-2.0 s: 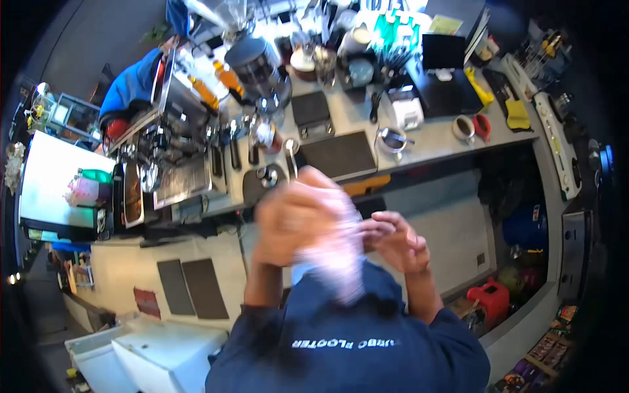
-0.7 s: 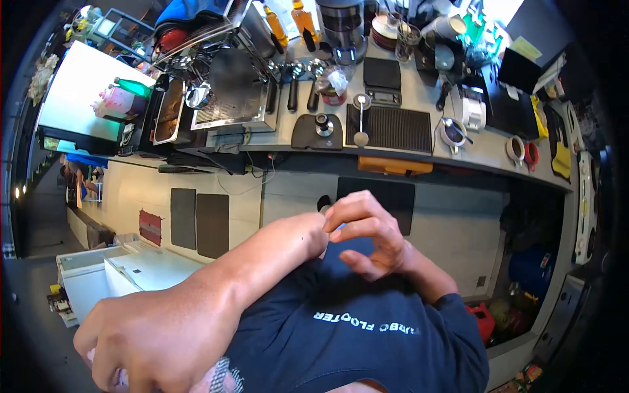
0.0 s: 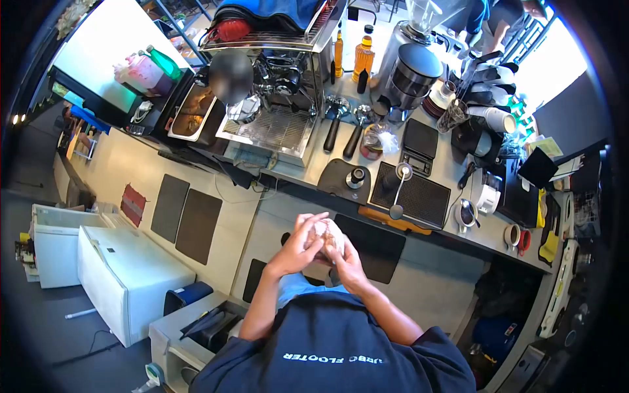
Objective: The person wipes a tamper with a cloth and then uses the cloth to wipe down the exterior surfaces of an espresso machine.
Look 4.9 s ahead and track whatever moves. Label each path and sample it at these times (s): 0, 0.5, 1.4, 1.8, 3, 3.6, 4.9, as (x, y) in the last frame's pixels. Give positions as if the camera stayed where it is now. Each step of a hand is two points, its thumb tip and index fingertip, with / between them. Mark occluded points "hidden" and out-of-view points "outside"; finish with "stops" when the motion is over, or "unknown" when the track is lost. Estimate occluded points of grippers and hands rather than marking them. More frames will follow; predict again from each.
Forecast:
pink textured cleaning cloth: (327, 237) (317, 150) (325, 121) (318, 147) (321, 128) (312, 154) (242, 149)
left hand: (322, 238)/(326, 221) (239, 203)/(243, 196) (256, 173)/(263, 165) (271, 173)/(275, 165) (280, 170)/(280, 162) (239, 168)/(247, 157) (204, 172)/(213, 166)
right hand: (330, 245)/(328, 227) (314, 155)/(325, 153) (330, 115)/(333, 119) (318, 145)/(317, 147) (313, 138)/(316, 137) (303, 153)/(311, 152) (238, 147)/(245, 148)

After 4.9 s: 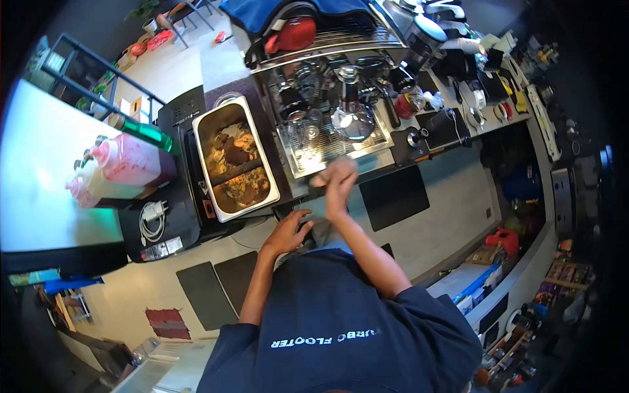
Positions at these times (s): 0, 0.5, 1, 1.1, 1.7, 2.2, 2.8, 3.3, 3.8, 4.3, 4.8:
pink textured cleaning cloth: (336, 172) (308, 183) (306, 181) (303, 179) (287, 154) (283, 145) (280, 137) (277, 133) (274, 132) (277, 134) (283, 149)
left hand: (308, 224)/(308, 211) (309, 210)/(300, 192) (313, 199)/(294, 181) (308, 192)/(293, 177) (286, 168)/(284, 155) (283, 154)/(289, 147) (276, 141)/(285, 138) (275, 136)/(284, 134) (271, 131)/(284, 128) (274, 139)/(287, 137) (287, 163)/(298, 161)
right hand: (332, 172)/(337, 169) (315, 188)/(314, 183) (321, 194)/(317, 190) (319, 194)/(315, 189) (329, 187)/(325, 182) (360, 169)/(362, 161) (368, 163)/(371, 155) stops

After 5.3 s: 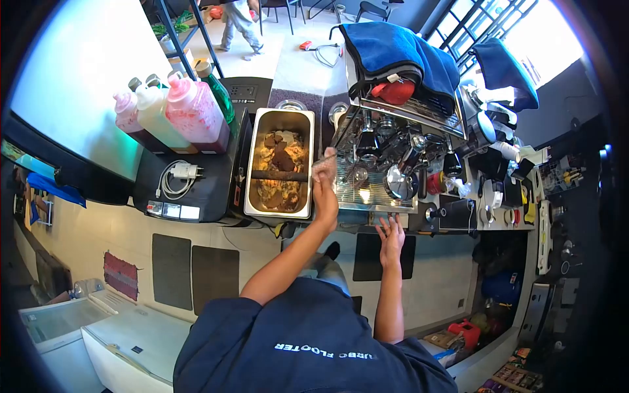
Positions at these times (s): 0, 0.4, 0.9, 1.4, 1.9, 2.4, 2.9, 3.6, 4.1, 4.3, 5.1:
pink textured cleaning cloth: (325, 167) (338, 85) (329, 109) (330, 91) (336, 49) (344, 46) (325, 92) (326, 89) (302, 197) (381, 257) (444, 305)
left hand: (323, 174)/(332, 173) (321, 99)/(329, 95) (334, 121)/(336, 116) (326, 87)/(345, 91) (325, 60)/(333, 60) (333, 41)/(346, 48) (333, 88)/(340, 88) (332, 90)/(338, 86) (304, 213)/(300, 191) (375, 270)/(380, 254) (436, 294)/(433, 286)
right hand: (392, 219)/(396, 214) (392, 220)/(395, 215) (392, 219)/(395, 215) (394, 219)/(395, 214) (395, 218)/(395, 214) (396, 215)/(393, 213) (392, 216)/(393, 212) (391, 217)/(395, 214) (391, 228)/(389, 218) (403, 260)/(396, 246) (462, 309)/(462, 303)

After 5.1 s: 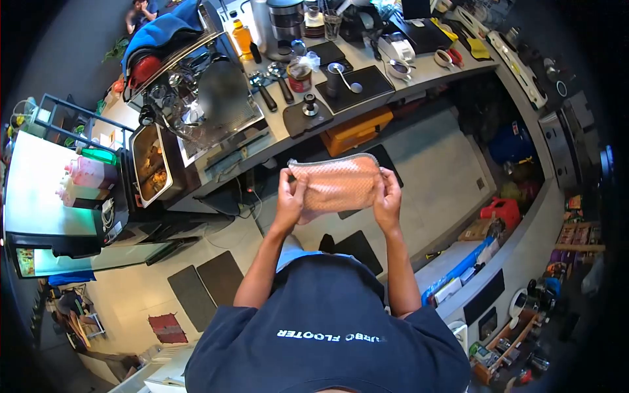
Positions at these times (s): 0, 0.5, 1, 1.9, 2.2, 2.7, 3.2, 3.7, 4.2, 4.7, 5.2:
pink textured cleaning cloth: (336, 185) (351, 193) (345, 188) (331, 203) (314, 216) (225, 214) (175, 222) (186, 204) (178, 209) (164, 206) (147, 224)
left hand: (305, 178)/(301, 171) (308, 180)/(297, 158) (311, 195)/(311, 174) (315, 204)/(318, 197) (291, 203)/(296, 191) (198, 206)/(193, 193) (160, 233)/(170, 212) (168, 210)/(172, 205) (165, 209)/(169, 206) (143, 204)/(148, 203) (121, 214)/(126, 210)
right hand: (376, 178)/(373, 170) (401, 177)/(391, 175) (382, 179)/(381, 170) (350, 211)/(354, 201) (335, 210)/(338, 186) (260, 233)/(253, 226) (194, 207)/(188, 208) (215, 198)/(212, 192) (198, 205)/(193, 199) (200, 196)/(198, 193) (188, 197)/(190, 196)

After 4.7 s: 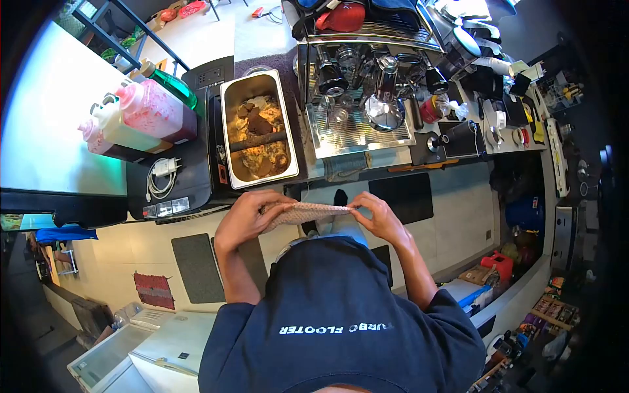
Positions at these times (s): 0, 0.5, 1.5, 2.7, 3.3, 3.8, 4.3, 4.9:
pink textured cleaning cloth: (307, 212) (303, 242) (329, 212) (289, 61) (277, 10) (286, 55) (299, 48) (282, 32)
left hand: (289, 207)/(290, 204) (249, 216)/(261, 212) (333, 214)/(336, 197) (260, 42)/(268, 52) outside (281, 34)/(281, 27) (286, 26)/(285, 17) outside
right hand: (354, 211)/(352, 207) (372, 222)/(372, 220) (345, 166)/(343, 154) (370, 204)/(363, 197) (390, 197)/(385, 195) unknown

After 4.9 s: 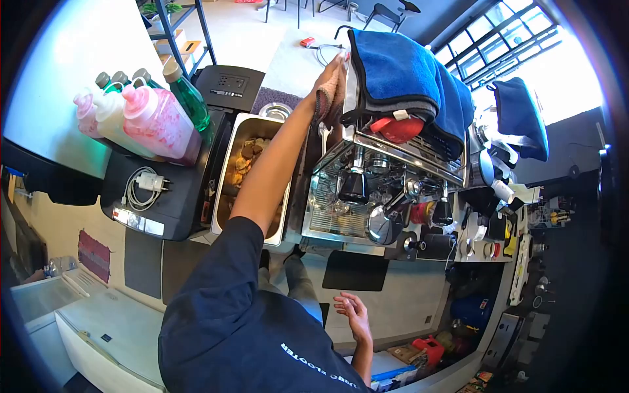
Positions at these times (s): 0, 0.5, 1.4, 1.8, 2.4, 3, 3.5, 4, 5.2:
pink textured cleaning cloth: (328, 94) (315, 132) (320, 184) (317, 138) (300, 80) (288, 162) (342, 81) hidden (327, 155)
left hand: (344, 56)/(351, 57) (311, 89)/(325, 86) (312, 132)/(319, 113) (329, 97)/(336, 89) (325, 55)/(325, 49) (303, 127)/(301, 120) (348, 37)/(365, 40) (324, 59)/(337, 66) (336, 89)/(360, 98)
right hand: (346, 299)/(342, 294) (339, 307)/(335, 300) (331, 313)/(329, 305) (384, 258)/(391, 246) (388, 234)/(400, 218) stops

